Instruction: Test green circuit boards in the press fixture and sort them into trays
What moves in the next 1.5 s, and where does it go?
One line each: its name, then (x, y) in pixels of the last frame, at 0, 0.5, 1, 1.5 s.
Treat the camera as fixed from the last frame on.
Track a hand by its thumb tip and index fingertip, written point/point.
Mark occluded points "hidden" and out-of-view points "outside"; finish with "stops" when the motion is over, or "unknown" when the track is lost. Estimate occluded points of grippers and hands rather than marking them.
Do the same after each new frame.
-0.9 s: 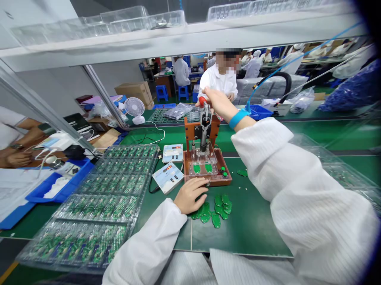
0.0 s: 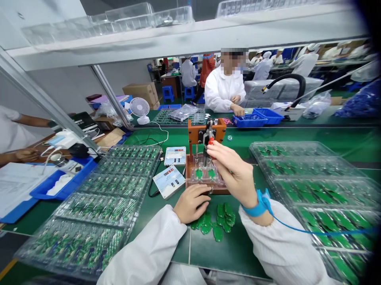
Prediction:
left hand: (207, 202)/(211, 201) (209, 204)/(212, 202) (177, 178)/(178, 159) (177, 184)/(178, 162)
right hand: (216, 162)/(206, 150) (218, 163)/(212, 151) stops

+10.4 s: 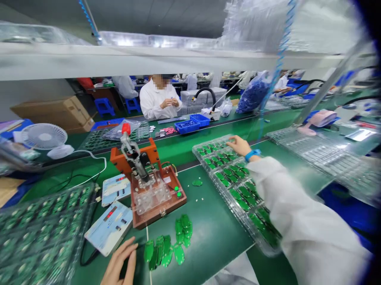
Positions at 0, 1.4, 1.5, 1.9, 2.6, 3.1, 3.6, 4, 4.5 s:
red-handled press lever: (126, 128) (126, 128) (126, 128) (126, 128) (126, 128) (109, 144) (128, 178) (134, 177) (135, 176)
oval green circuit board: hidden (138, 216) (143, 205) (147, 203) (143, 204) stops
oval green circuit board: hidden (165, 204) (160, 198) (159, 199) (153, 199) (153, 199) (153, 199) (153, 199) hidden
left hand: (135, 252)/(137, 245) (137, 224)/(139, 218) (142, 211)/(143, 206) (146, 206)/(148, 201) (164, 237)/(166, 222) (163, 235)/(166, 225) (163, 233)/(167, 226) (163, 233)/(167, 227) (130, 212)/(130, 200)
right hand: (225, 142)/(228, 141) (169, 209)/(167, 201) (163, 201)/(160, 194) (161, 202)/(158, 195) (156, 149)/(155, 140) (103, 135)/(92, 121) (143, 192)/(117, 191) (148, 194)/(129, 190) (145, 194)/(129, 190)

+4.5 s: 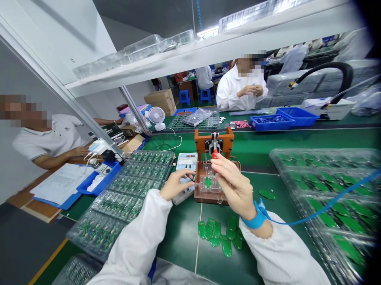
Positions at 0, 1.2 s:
left hand: (195, 183)/(195, 174) (183, 191)/(185, 165)

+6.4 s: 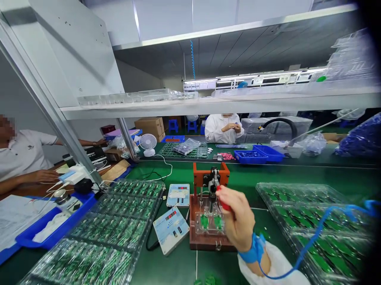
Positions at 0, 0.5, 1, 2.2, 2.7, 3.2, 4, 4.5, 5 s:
red-handled press lever: (222, 196) (210, 151) stops
right hand: (223, 205)/(216, 194) (209, 141)/(206, 149) (229, 213)/(225, 210) unknown

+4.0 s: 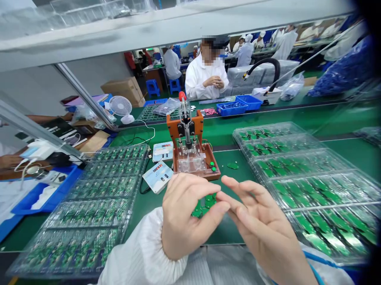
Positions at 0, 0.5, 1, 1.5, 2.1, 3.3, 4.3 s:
red-handled press lever: (182, 96) (182, 96) (182, 96) (182, 96) (182, 96) (182, 96) (181, 122)
oval green circuit board: hidden hidden (185, 207) (185, 207) (181, 173) (181, 167) (170, 161)
oval green circuit board: hidden hidden (216, 195) (216, 194) (203, 167) (194, 163) (194, 163)
left hand: (226, 197)/(219, 192) (219, 192)/(221, 194) (181, 202)/(183, 202) (187, 214)/(186, 207) (183, 179)/(183, 175) (186, 169)/(187, 168) (195, 192)/(201, 189)
right hand: (240, 204)/(242, 185) (236, 207)/(237, 193) (225, 198)/(222, 194) (216, 198)/(214, 189) (204, 172)/(203, 167) (215, 129)/(214, 123) (188, 127)/(172, 112)

